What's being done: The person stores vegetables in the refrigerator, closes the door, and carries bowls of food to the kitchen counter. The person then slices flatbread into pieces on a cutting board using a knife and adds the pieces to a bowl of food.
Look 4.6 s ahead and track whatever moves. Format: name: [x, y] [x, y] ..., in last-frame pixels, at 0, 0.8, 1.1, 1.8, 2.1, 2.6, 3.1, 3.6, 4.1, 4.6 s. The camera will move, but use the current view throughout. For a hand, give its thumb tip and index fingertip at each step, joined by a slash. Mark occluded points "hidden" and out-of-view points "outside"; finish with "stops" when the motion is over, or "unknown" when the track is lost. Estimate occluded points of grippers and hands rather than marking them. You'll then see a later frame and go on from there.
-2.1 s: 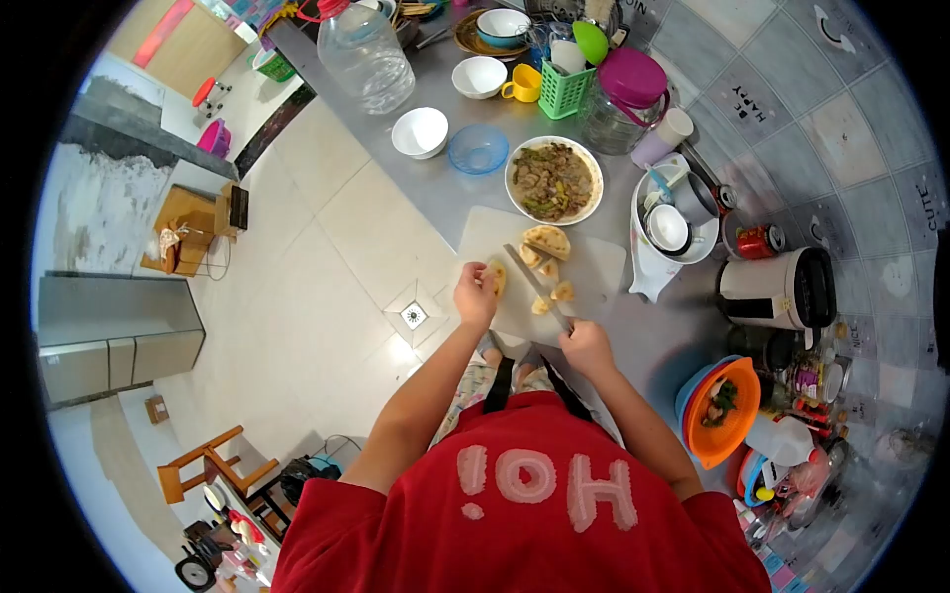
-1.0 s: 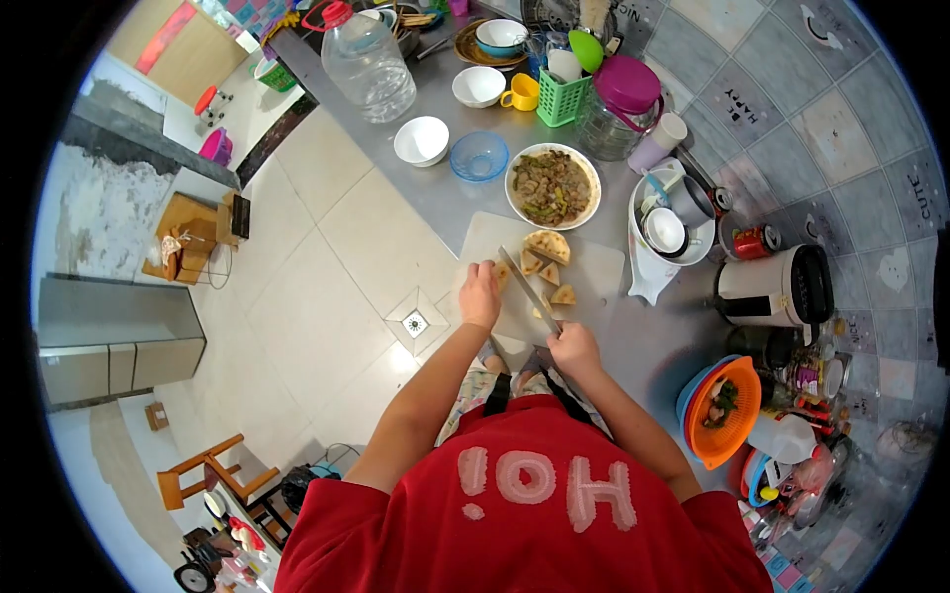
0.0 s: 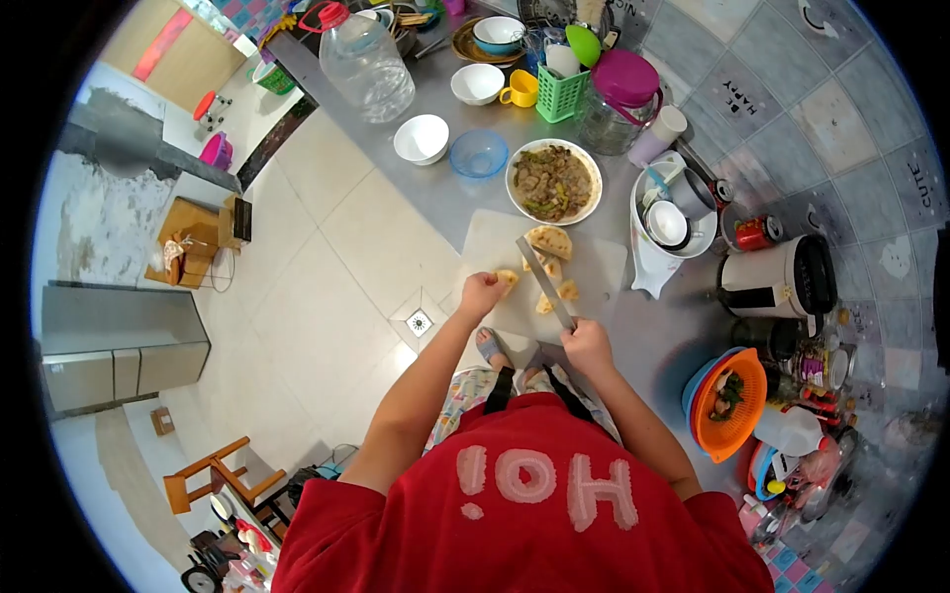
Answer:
cleaver with dark handle: [548, 286] [544, 289] [533, 284] [509, 283] [504, 272] [504, 267] [508, 274] [549, 252] [596, 270] [609, 269]
left hand: [504, 279]/[497, 288] [494, 271]/[490, 268] [505, 278]/[485, 273] [476, 250]/[476, 233] [480, 261]/[482, 254] [482, 250]/[478, 246] [485, 253]/[484, 251] [481, 274]/[469, 252] [542, 238]/[527, 222] [563, 249]/[542, 238]
right hand: [565, 331]/[566, 325] [559, 334]/[563, 334] [552, 330]/[558, 331] [528, 306]/[533, 308] [526, 294]/[526, 296] [527, 294]/[526, 295] [523, 300]/[521, 300] [563, 297]/[562, 295] [602, 316]/[602, 316] [616, 313]/[616, 315]

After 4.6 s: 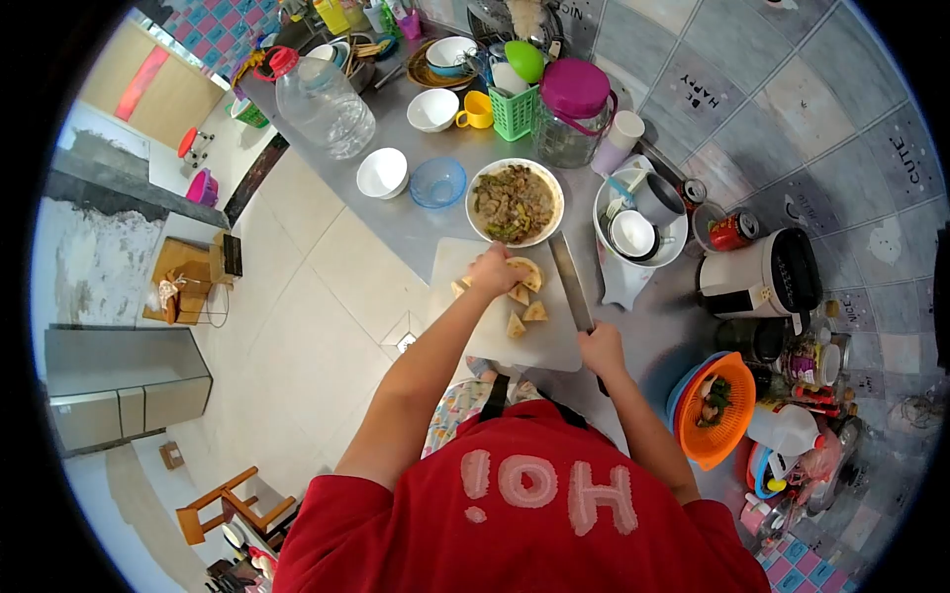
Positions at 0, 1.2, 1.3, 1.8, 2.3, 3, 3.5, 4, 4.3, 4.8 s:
cleaver with dark handle: [573, 288] [473, 298] [466, 297] [466, 298] [468, 277] [466, 278] [452, 290] [460, 286] [559, 276] [608, 290]
half-round flatbread piece: [522, 271] [469, 309] [468, 309] [467, 311] [463, 296] [462, 299] [459, 300] [458, 297] hidden hidden
half-round flatbread piece: hidden [530, 257] [530, 257] [530, 257] [530, 257] [530, 257] [530, 257] [530, 257] [530, 257] [555, 259]
left hand: [527, 272]/[505, 262] [464, 317]/[452, 320] [462, 318]/[450, 317] [465, 323]/[456, 320] [456, 303]/[447, 299] [457, 302]/[450, 294] [453, 306]/[447, 302] [450, 302]/[448, 299] [484, 285]/[485, 279] [550, 255]/[550, 245]
right hand: [583, 333]/[584, 334] [496, 337]/[506, 334] [491, 335]/[501, 333] [482, 327]/[491, 326] [489, 313]/[500, 315] [484, 311]/[495, 314] [478, 321]/[484, 320] [485, 320]/[494, 321] [558, 319]/[564, 319] [607, 334]/[609, 333]

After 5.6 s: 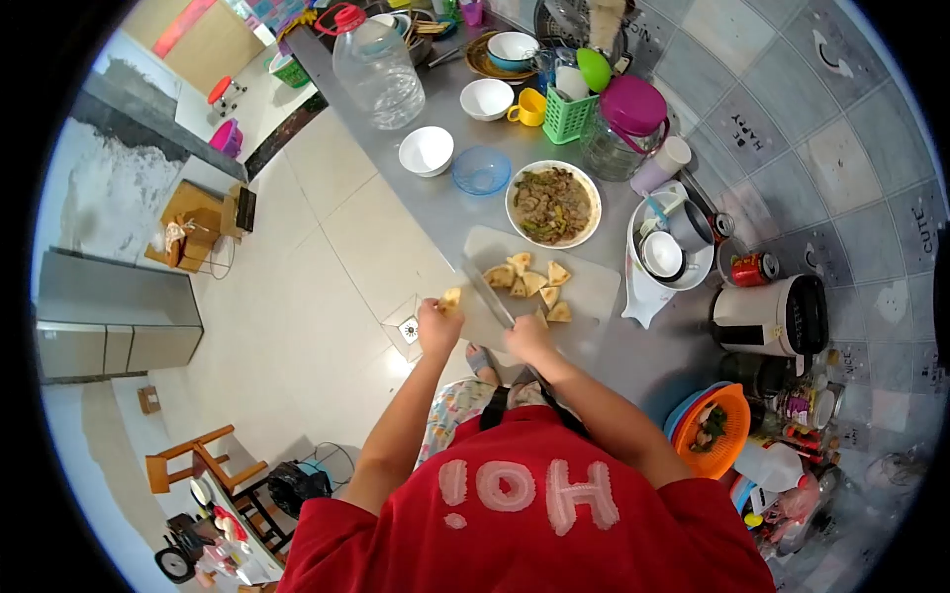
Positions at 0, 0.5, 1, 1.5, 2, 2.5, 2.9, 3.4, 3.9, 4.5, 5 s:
cleaver with dark handle: [490, 296] [497, 283] [489, 278] [493, 271] [480, 276] [484, 270] [478, 291] [480, 293] [581, 327] [569, 335] [547, 334]
half-round flatbread piece: [450, 298] [485, 293] [480, 290] [480, 284] [476, 284] [479, 288] [477, 288] [475, 290] hidden hidden hidden
bunch of cut flatbread pieces: hidden hidden hidden hidden hidden hidden hidden [518, 284] [518, 284] [538, 304] [527, 314]
left hand: [457, 313]/[437, 305] [484, 308]/[473, 289] [483, 306]/[475, 289] [478, 304]/[469, 281] [474, 302]/[472, 291] [475, 305]/[470, 294] [473, 301]/[473, 298] [475, 303]/[473, 300] [483, 300]/[472, 274] [549, 327]/[531, 289] [542, 320]/[516, 292]
right hand: [506, 331]/[514, 331] [514, 325]/[522, 329] [512, 316]/[515, 317] [512, 307]/[521, 309] [505, 305]/[510, 302] [507, 303]/[510, 299] [499, 317]/[504, 317] [498, 315]/[504, 317] [570, 336]/[572, 347] [556, 372]/[561, 378] [536, 374]/[546, 379]

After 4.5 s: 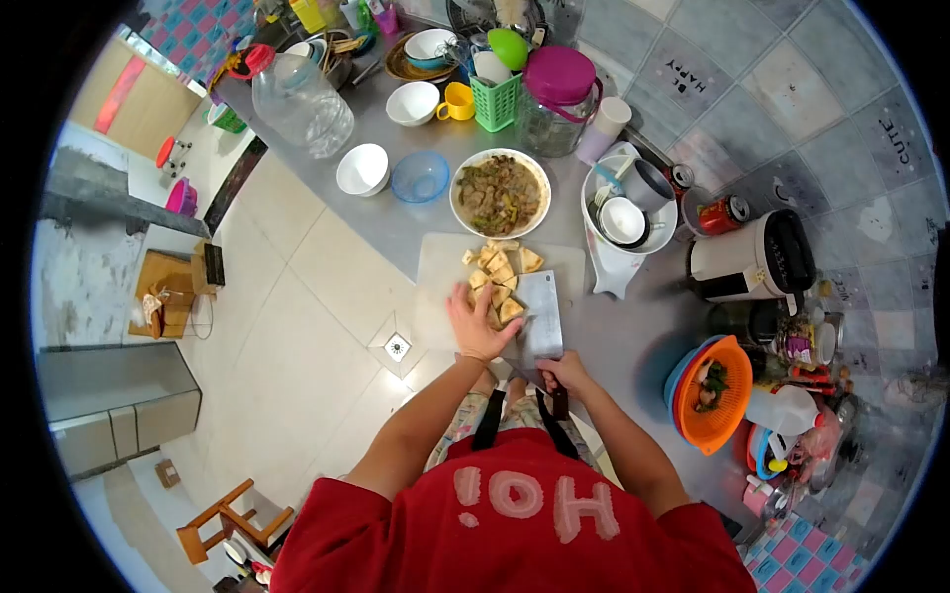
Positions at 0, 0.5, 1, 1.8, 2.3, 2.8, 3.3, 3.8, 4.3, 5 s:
cleaver with dark handle: [543, 323] [519, 328] [540, 258] [575, 298] [560, 307] [548, 310] [552, 305] [554, 312] [551, 278] [568, 309]
bunch of cut flatbread pieces: [499, 301] [492, 312] [504, 197] [495, 198] stops
bunch of cut flatbread pieces: [502, 258] [502, 258] [502, 258] [502, 258] [502, 258] [502, 258] [502, 258] [502, 258] [502, 272] [492, 291]
left hand: [519, 320]/[492, 286] [510, 315]/[477, 293] [522, 202]/[495, 180] [533, 278]/[533, 259] [522, 306]/[524, 294] [515, 299]/[519, 290] [513, 289]/[517, 285] [521, 291]/[535, 267] [482, 260]/[492, 245] [457, 314]/[452, 274]
right hand: [537, 363]/[545, 369] [517, 370]/[528, 373] [532, 289]/[547, 297] [581, 324]/[589, 336] [587, 347]/[592, 349] [583, 352]/[584, 352] [586, 338]/[586, 339] [579, 348]/[583, 343] [570, 318]/[574, 317] [569, 342]/[570, 348]

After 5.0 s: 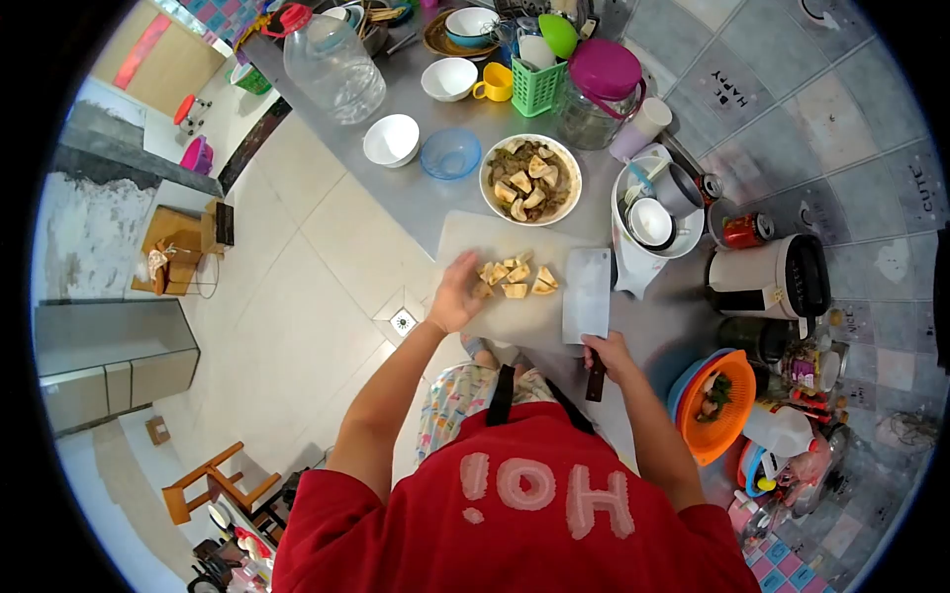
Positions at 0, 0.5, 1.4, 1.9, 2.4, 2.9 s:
cleaver with dark handle: [586, 304] [538, 297] [562, 218] [606, 240] [593, 263] [559, 269]
white bowl of meat and vegetables: [530, 179] [530, 179] [530, 179] [530, 179] [534, 184] [448, 233]
bunch of cut flatbread pieces: [524, 184] [524, 184] [524, 184] [524, 184] [527, 188] [441, 240]
bunch of cut flatbread pieces: [514, 277] [524, 275] [547, 178] [547, 180] [550, 186] [465, 231]
left hand: [476, 297]/[475, 256] [535, 294]/[520, 258] [561, 181]/[546, 153] [484, 204]/[478, 199] [502, 210]/[496, 203] [423, 282]/[418, 275]
right hand: [584, 337]/[585, 343] [528, 329]/[532, 337] [560, 241]/[567, 254] [605, 286]/[610, 276] [600, 322]/[610, 296] [572, 320]/[581, 294]

